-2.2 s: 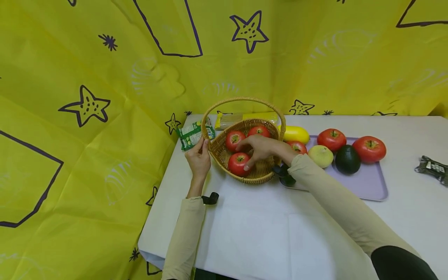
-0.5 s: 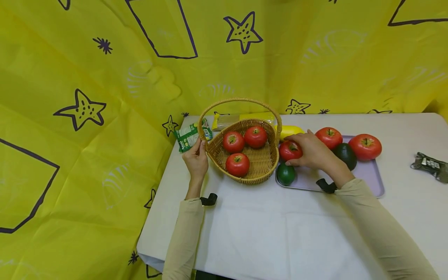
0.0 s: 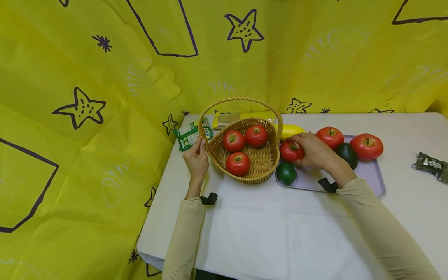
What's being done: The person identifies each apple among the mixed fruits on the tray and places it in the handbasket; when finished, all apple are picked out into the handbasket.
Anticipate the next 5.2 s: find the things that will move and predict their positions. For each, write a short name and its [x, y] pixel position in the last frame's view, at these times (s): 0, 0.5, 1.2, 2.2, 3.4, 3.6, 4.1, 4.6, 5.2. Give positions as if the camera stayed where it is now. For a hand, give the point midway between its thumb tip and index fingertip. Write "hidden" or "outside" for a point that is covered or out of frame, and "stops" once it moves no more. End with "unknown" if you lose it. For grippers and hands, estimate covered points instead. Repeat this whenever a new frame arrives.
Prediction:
red apple: [291, 151] [291, 151] [294, 141] [290, 144] [260, 154] [258, 155] [257, 159] stops
right hand: [294, 152] [295, 151] [300, 142] [296, 142] [264, 153] [262, 154] [260, 157] [261, 160] [260, 161]

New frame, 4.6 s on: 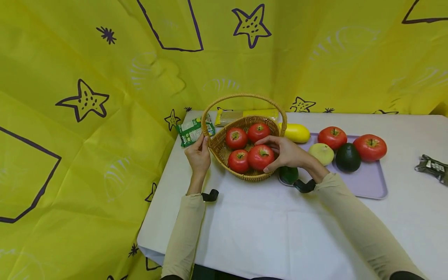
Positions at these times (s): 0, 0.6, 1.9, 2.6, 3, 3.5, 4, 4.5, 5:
red apple: [370, 148] [370, 148] [370, 148] [370, 148] [370, 148] [370, 148] [377, 150] [378, 150] [384, 144]
right hand: [263, 158] [263, 159] [266, 158] [336, 133] [375, 134] [377, 145] [372, 145] [371, 143] [381, 136]

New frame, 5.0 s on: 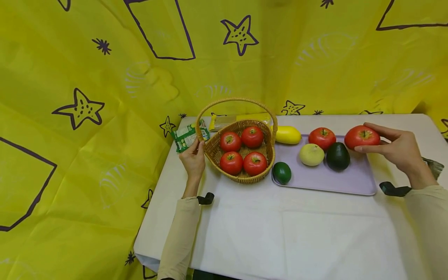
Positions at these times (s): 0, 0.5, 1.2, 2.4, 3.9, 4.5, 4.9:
red apple: [362, 138] [353, 134] [323, 138] [274, 152] [229, 151] [222, 142] [219, 143]
right hand: [367, 135] [360, 131] [329, 135] [278, 150] [231, 149] [225, 140] [221, 140]

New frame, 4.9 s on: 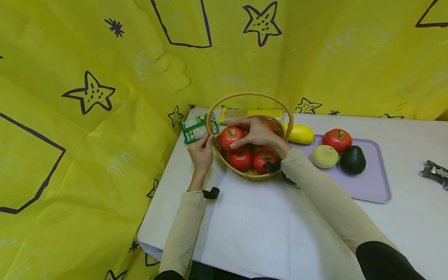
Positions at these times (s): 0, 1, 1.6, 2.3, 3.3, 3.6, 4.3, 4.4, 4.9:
right hand: [233, 136] [225, 136] [227, 138] [231, 140] [268, 144] [293, 138] [343, 123] [345, 124] [342, 134]

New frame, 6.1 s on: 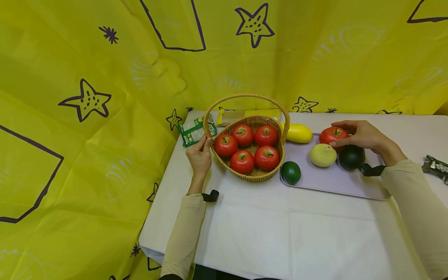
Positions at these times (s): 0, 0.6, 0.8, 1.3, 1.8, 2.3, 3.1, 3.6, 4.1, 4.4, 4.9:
red apple: [334, 138] [337, 130] [339, 128] [339, 130] [333, 132] [315, 139] [285, 153] [268, 151] [260, 146] [253, 145] [251, 143]
right hand: [336, 133] [341, 124] [343, 121] [345, 122] [338, 125] [321, 132] [290, 147] [273, 146] [262, 141] [256, 140] [253, 136]

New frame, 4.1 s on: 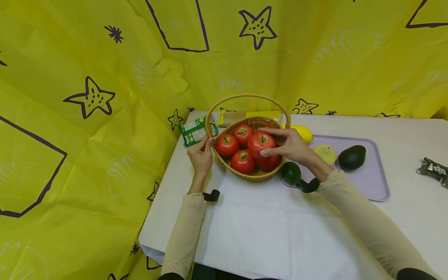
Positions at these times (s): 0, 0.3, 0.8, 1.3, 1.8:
red apple: [262, 145] [255, 144] [253, 142] stops
right hand: [264, 141] [257, 140] [254, 136] stops

